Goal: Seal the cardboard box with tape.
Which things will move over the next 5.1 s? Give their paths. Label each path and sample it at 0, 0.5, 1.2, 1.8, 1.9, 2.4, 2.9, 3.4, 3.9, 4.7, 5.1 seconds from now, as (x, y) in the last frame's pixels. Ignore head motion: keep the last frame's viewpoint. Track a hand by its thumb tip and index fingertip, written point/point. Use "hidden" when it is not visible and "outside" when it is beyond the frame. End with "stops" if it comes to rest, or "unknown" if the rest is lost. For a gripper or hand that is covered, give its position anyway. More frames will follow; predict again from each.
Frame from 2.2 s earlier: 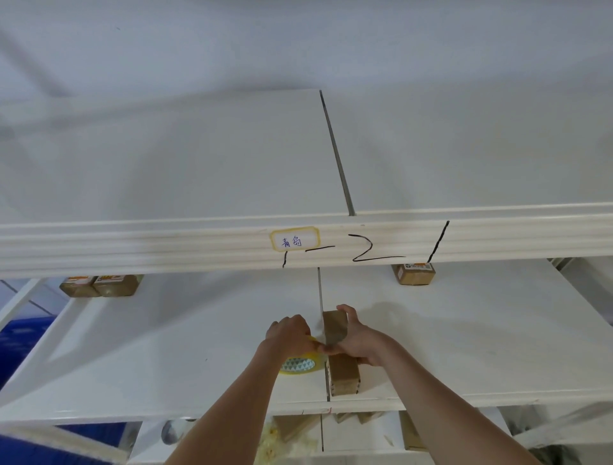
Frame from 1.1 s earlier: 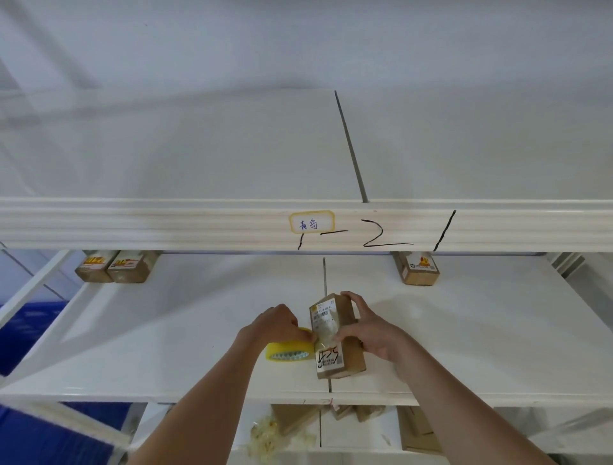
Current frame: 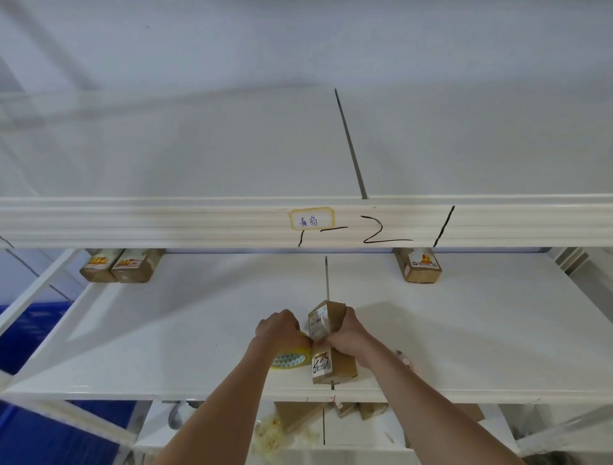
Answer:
cardboard box with white label marked 4-5: (332, 342) (339, 333) (346, 325) (345, 321) (344, 319) (344, 315) (341, 317) (343, 316) (347, 324) (355, 323) (348, 321)
yellow tape roll: (290, 355) (292, 346) (294, 340) (294, 341) (292, 342) (302, 335) (297, 331) (300, 333) (301, 337) (294, 339) (304, 341)
left hand: (313, 342)/(293, 337) (311, 324)/(296, 336) (313, 322)/(287, 330) (310, 321)/(290, 331) (311, 321)/(289, 331) (318, 313)/(300, 325) (320, 316)/(303, 323) (322, 310)/(308, 318) (318, 323)/(305, 327) stops
right hand: (312, 347)/(334, 315) (328, 335)/(338, 308) (338, 328)/(346, 299) (338, 324)/(344, 294) (337, 324)/(343, 294) (341, 314)/(339, 299) (341, 304)/(342, 298) (323, 319)/(347, 302) (330, 327)/(343, 313) (338, 325)/(350, 317) (340, 320)/(350, 305)

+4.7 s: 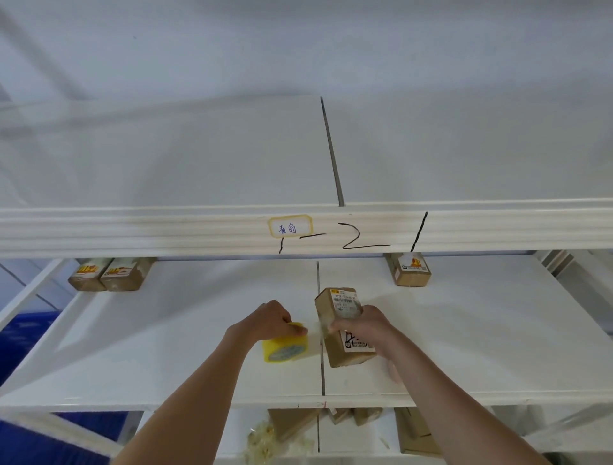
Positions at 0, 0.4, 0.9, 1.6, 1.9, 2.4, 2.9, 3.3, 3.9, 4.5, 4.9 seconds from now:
cardboard box with white label marked 4-5: (345, 327) (338, 325) (334, 322) (341, 330) (343, 334) (349, 333) (339, 331) (334, 329) (340, 334) (343, 341) (344, 353)
yellow tape roll: (285, 344) (295, 346) (298, 342) (305, 343) (300, 346) (301, 348) (293, 353) (290, 347) (293, 349) (283, 353) (288, 354)
left hand: (306, 327)/(289, 333) (308, 326)/(292, 335) (316, 320)/(304, 330) (323, 327)/(311, 329) (318, 329)/(298, 337) (310, 329)/(300, 337) (309, 331)/(291, 340) (308, 326)/(303, 329) (300, 333)/(294, 338) (307, 338)/(289, 339) (311, 340)/(296, 338)
right hand: (328, 330)/(340, 321) (330, 325)/(340, 310) (335, 316)/(326, 316) (328, 329)/(335, 325) (328, 329)/(336, 327) (341, 326)/(347, 329) (339, 322)/(336, 325) (334, 313)/(328, 320) (328, 329)/(336, 321) (332, 334)/(342, 330) (345, 344)/(360, 341)

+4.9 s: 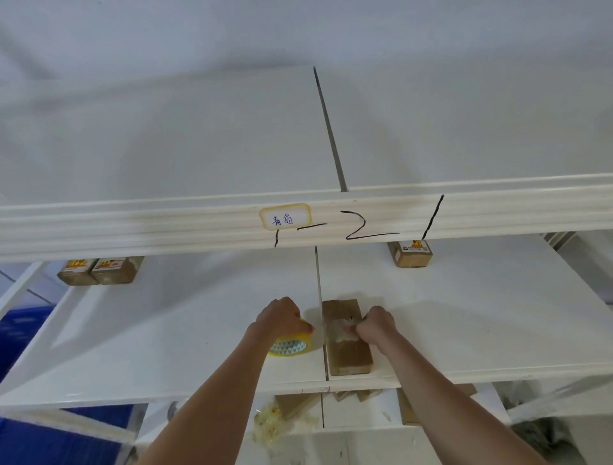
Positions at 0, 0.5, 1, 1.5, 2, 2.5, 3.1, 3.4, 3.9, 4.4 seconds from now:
small pink box cutter: (400, 355) (400, 355) (399, 342) (329, 312) (325, 320) (322, 323) (322, 324) stops
left hand: (312, 327)/(296, 325) (309, 325)/(296, 325) (310, 323)/(296, 323) (309, 323)/(294, 324) (307, 318)/(291, 325) (305, 320)/(291, 326) stops
right hand: (346, 329)/(361, 325) (390, 321)/(403, 321) (392, 336)/(400, 342) (324, 309)/(325, 307) (324, 314)/(321, 312) (320, 318)/(316, 318) (317, 317)/(313, 319) (317, 319)/(313, 321) (320, 322)/(312, 329) (318, 326)/(314, 334)

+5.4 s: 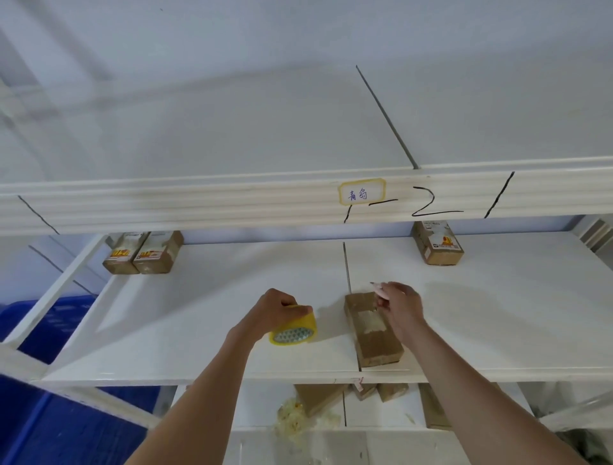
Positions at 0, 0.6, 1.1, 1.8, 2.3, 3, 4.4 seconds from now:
yellow tape roll: (292, 329) (306, 330) (309, 328) (306, 334) (300, 336) (296, 345) (260, 412)
small pink box cutter: (380, 291) (402, 312) (419, 329) stops
left hand: (309, 308)/(295, 320) (316, 298)/(303, 321) (322, 296)/(300, 318) (321, 300)/(303, 324) (314, 302)/(302, 322) (288, 311)/(296, 325) (270, 364)/(254, 388)
right hand: (379, 290)/(378, 289) (413, 308)/(429, 310) (334, 313)/(327, 307) (328, 314)/(325, 315) (320, 312)/(321, 312) (314, 331)/(311, 320) (264, 343)/(264, 343)

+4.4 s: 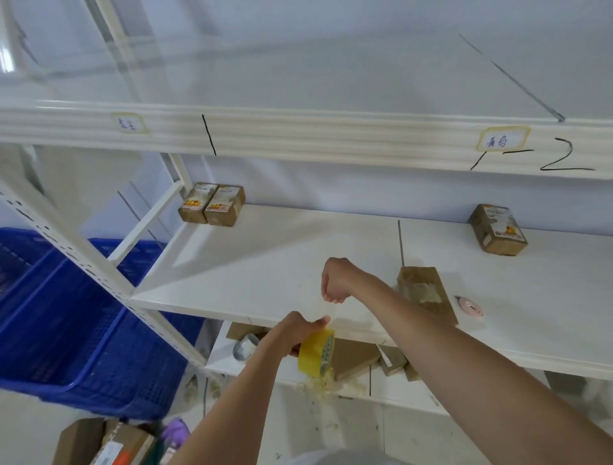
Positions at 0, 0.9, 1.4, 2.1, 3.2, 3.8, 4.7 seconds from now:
cardboard box with white label marked 4-5: (427, 299) (427, 299) (427, 299) (424, 301) (424, 302) (424, 302) (396, 257)
left hand: (330, 314)/(311, 334) (318, 328)/(309, 342) (316, 323)/(301, 340) (401, 292)/(394, 290) (408, 294)/(409, 305) (406, 281)/(405, 298) (400, 254)/(397, 255)
right hand: (329, 294)/(327, 294) (333, 304)/(323, 307) (327, 304)/(335, 298) (434, 279)/(448, 271) (425, 294)/(436, 291) (436, 299)/(437, 298) (414, 247)/(419, 245)

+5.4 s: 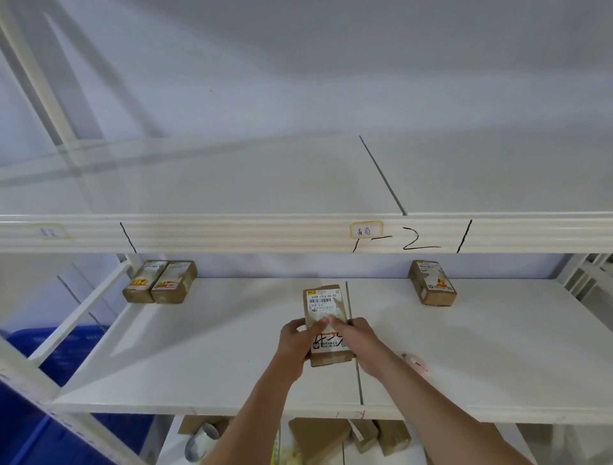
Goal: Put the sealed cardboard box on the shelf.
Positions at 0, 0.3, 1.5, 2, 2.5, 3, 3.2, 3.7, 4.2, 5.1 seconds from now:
cardboard box with white label marked 4-5: (328, 325) (317, 328) (256, 364) (183, 340) (174, 331) (177, 315) (178, 303) (179, 282) (181, 277) (192, 280)
left hand: (328, 322)/(319, 322) (311, 317)/(313, 322) (243, 363)/(235, 346) (196, 363)/(191, 334) (180, 375)/(186, 338) (189, 353)/(186, 321) (189, 337)/(187, 306) (189, 309)/(186, 280) (194, 301)/(190, 276) (344, 318)/(332, 291)
right hand: (326, 316)/(328, 325) (319, 317)/(315, 327) (263, 349)/(280, 342) (202, 362)/(211, 334) (190, 364)/(200, 335) (189, 351)/(201, 317) (191, 336)/(202, 303) (202, 306)/(202, 279) (200, 303)/(202, 274) (367, 327)/(386, 301)

